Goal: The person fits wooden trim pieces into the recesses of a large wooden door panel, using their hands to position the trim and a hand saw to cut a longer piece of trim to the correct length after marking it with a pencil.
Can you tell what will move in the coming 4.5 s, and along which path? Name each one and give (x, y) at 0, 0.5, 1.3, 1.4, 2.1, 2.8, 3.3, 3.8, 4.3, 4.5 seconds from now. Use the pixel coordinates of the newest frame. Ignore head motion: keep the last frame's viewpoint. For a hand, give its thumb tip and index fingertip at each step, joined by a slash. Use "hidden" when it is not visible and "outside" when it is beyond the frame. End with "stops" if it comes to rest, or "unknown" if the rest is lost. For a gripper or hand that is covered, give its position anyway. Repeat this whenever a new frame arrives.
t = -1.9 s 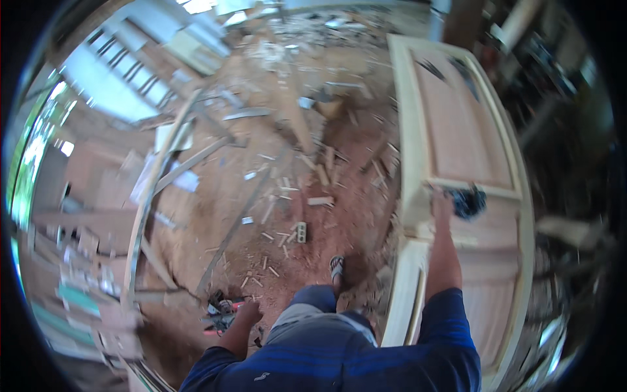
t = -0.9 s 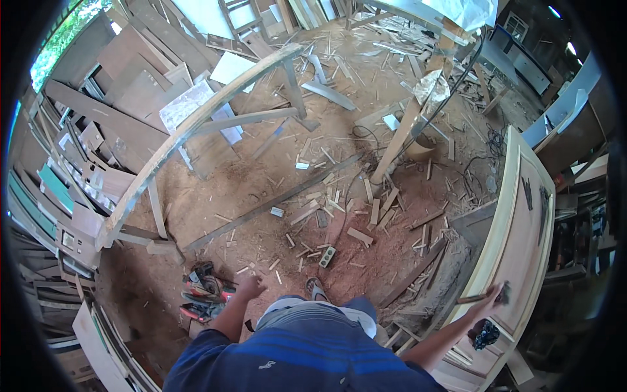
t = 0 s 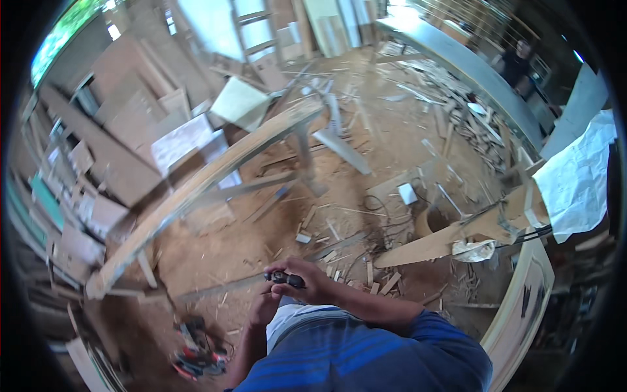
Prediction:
small dark tape measure: (282, 278) (331, 162) (357, 59) (358, 57) (354, 22) (342, 9) (333, 7) stops
left hand: (274, 290)/(289, 281) (338, 160)/(336, 170) (362, 60)/(361, 63) (363, 57)/(362, 60) (359, 20)/(359, 25) (346, 8)/(344, 11) (336, 5)/(335, 8) (334, 4)/(333, 6) (341, 4)/(340, 6) (340, 4)/(338, 7)
right hand: (276, 292)/(270, 270) (360, 153)/(360, 139) (400, 164)/(403, 165) (402, 159)/(404, 159) outside outside outside outside outside outside

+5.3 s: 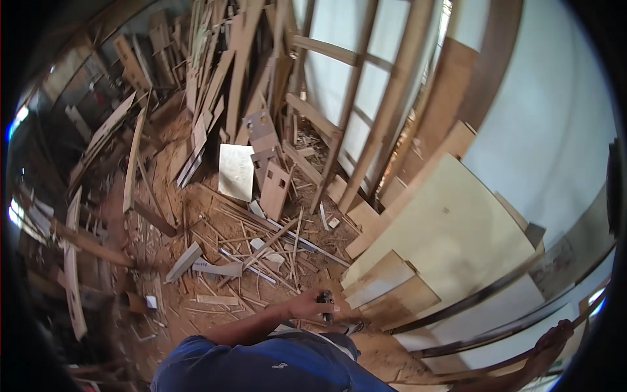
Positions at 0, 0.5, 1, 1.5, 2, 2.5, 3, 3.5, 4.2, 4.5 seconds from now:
long wooden trim strip: (558, 335) (350, 179) (128, 143) (83, 159) (66, 179) (75, 167) (76, 159) (72, 159) (66, 169) (66, 173)
small dark tape measure: (325, 302) (197, 269) (145, 268) (124, 260) (103, 260) (97, 261) (96, 238) (88, 215) (78, 218) (76, 220)
left hand: (337, 309)/(332, 309) (200, 271)/(206, 276) (147, 263)/(150, 270) (125, 255)/(129, 259) (105, 256)/(108, 261) (98, 258)/(99, 260) (97, 234)/(98, 238) (89, 211)/(90, 215) (78, 215)/(79, 218) (76, 218)/(75, 221)
right hand: (570, 332)/(563, 321) (366, 134)/(349, 139) (115, 129)/(117, 141) (72, 157)/(73, 170) (57, 179)/(59, 185) (65, 171)/(65, 171) (69, 162)/(69, 162) (68, 159)/(68, 162) (65, 167)/(65, 172) (66, 173)/(66, 177)

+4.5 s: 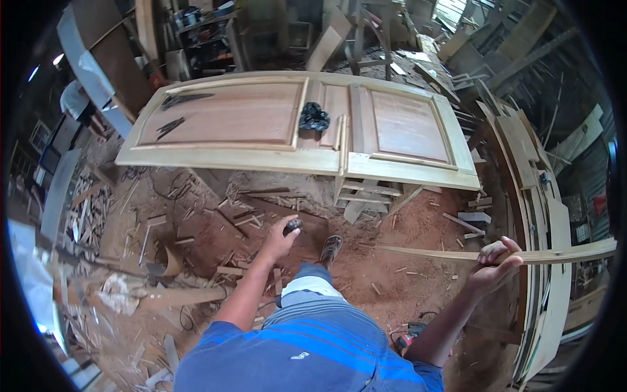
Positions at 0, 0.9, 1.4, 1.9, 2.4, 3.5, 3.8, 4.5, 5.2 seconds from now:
long wooden trim strip: (519, 258) (500, 169) (466, 161) (429, 153) (431, 145) (501, 112) (464, 107) (376, 143) (373, 175)
small dark tape measure: (292, 226) hidden hidden hidden hidden (356, 199) hidden hidden hidden
left hand: (299, 230)/(297, 217) (320, 154)/(325, 145) (361, 197)/(356, 190) (311, 195)/(299, 194) (310, 210)/(296, 214) (358, 201)/(352, 198) (398, 160)/(398, 154) (397, 186)/(394, 193) (379, 199)/(374, 202)
right hand: (521, 265)/(506, 238) (533, 165)/(513, 155) (520, 142)/(505, 137) (451, 136)/(450, 137) (432, 130)/(433, 132) (508, 111)/(496, 103) (464, 127)/(452, 129) (397, 230)/(399, 235) (384, 269)/(387, 278)

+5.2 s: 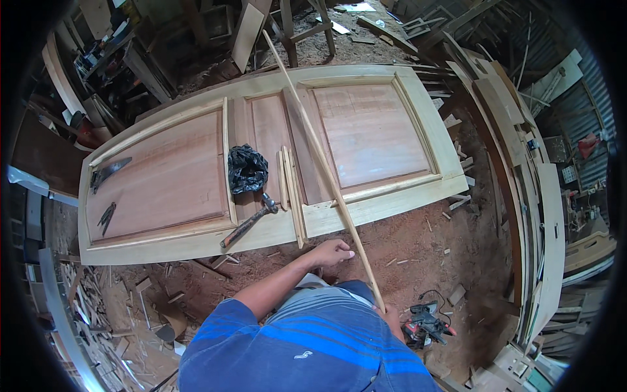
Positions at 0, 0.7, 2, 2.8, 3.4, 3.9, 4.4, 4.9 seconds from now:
long wooden trim strip: (339, 199) (340, 218) (323, 233) (324, 294) (313, 261) (324, 252) (324, 253) (328, 247)
left hand: (353, 255)/(347, 251) (356, 275)/(348, 270) (327, 197)/(324, 169) (285, 121)/(292, 104) (310, 175)/(312, 157) (331, 210)/(335, 188) (322, 187)/(314, 154) (313, 179)/(304, 137)
right hand: (373, 308)/(378, 312) (361, 325)/(362, 327) (351, 370)/(359, 369) (327, 304)/(332, 307) (335, 349)/(343, 349) (342, 371)/(349, 374) (332, 338)/(342, 336) (340, 315)/(343, 326)

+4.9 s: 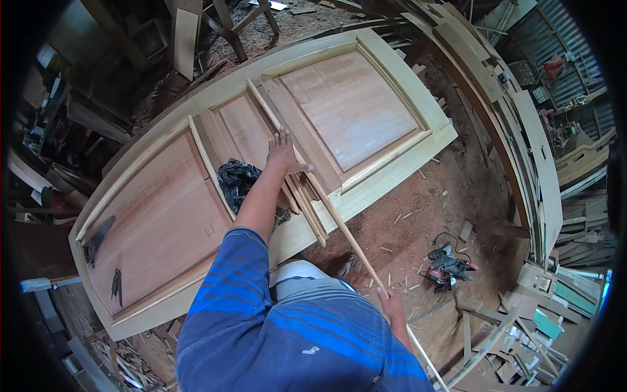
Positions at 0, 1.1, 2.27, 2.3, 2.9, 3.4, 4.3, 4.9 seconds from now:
long wooden trim strip: (346, 231) (349, 231) (323, 199) stops
hand saw: (97, 240) (97, 240) (97, 240) (97, 240) (97, 240) (97, 240) (115, 239) (136, 245)
metal pincers: (117, 285) (117, 285) (117, 285) (117, 285) (121, 288) (134, 268) stops
left hand: (310, 170)/(287, 130) (309, 176)/(295, 148) (193, 299)/(193, 299) (183, 297)/(183, 297) (128, 274)/(126, 268) (141, 249)/(136, 244) (104, 270)/(102, 259) (126, 283)/(132, 274)
right hand: (378, 290)/(383, 298) (378, 289)/(382, 294) (307, 240)/(310, 231) (299, 242)/(301, 233) (232, 267)/(226, 237) (238, 269)/(230, 237) (227, 277)/(225, 244) (221, 273)/(218, 240)

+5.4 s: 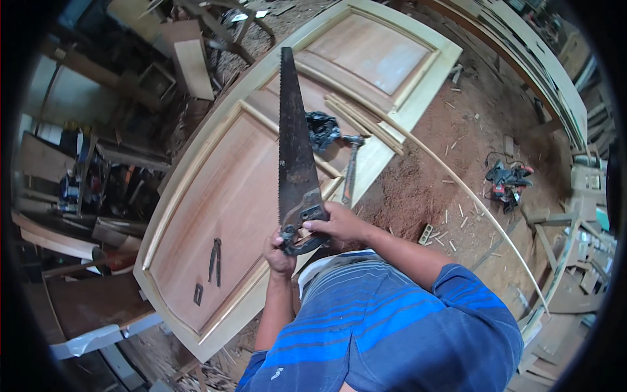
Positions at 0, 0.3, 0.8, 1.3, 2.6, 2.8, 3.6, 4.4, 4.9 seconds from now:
long wooden trim strip: (423, 147) (423, 147) (423, 147) (423, 147) (392, 127) (393, 127) (423, 156) (422, 158) hidden
hand saw: (297, 167) (419, 144) (469, 176) (455, 184) (432, 175) (428, 175) (404, 176) (395, 172) (398, 171)
bunch of short wooden trim pieces: (363, 122) (363, 122) (364, 124) (355, 131) (320, 120) stops
left hand: (276, 238)/(289, 225) (351, 215)/(352, 206) (356, 136)/(365, 124) (348, 130)/(357, 123) (322, 83)/(299, 68) (323, 84)/(299, 69) (314, 86)/(292, 70) (313, 84)/(290, 70) unknown
right hand: (306, 227)/(306, 219) (410, 200)/(410, 196) (452, 220)/(455, 221) (439, 230)/(443, 231) (429, 229)/(433, 229) (425, 229)/(429, 231) (397, 229)/(406, 236) (387, 221)/(397, 230) (391, 224)/(401, 234)

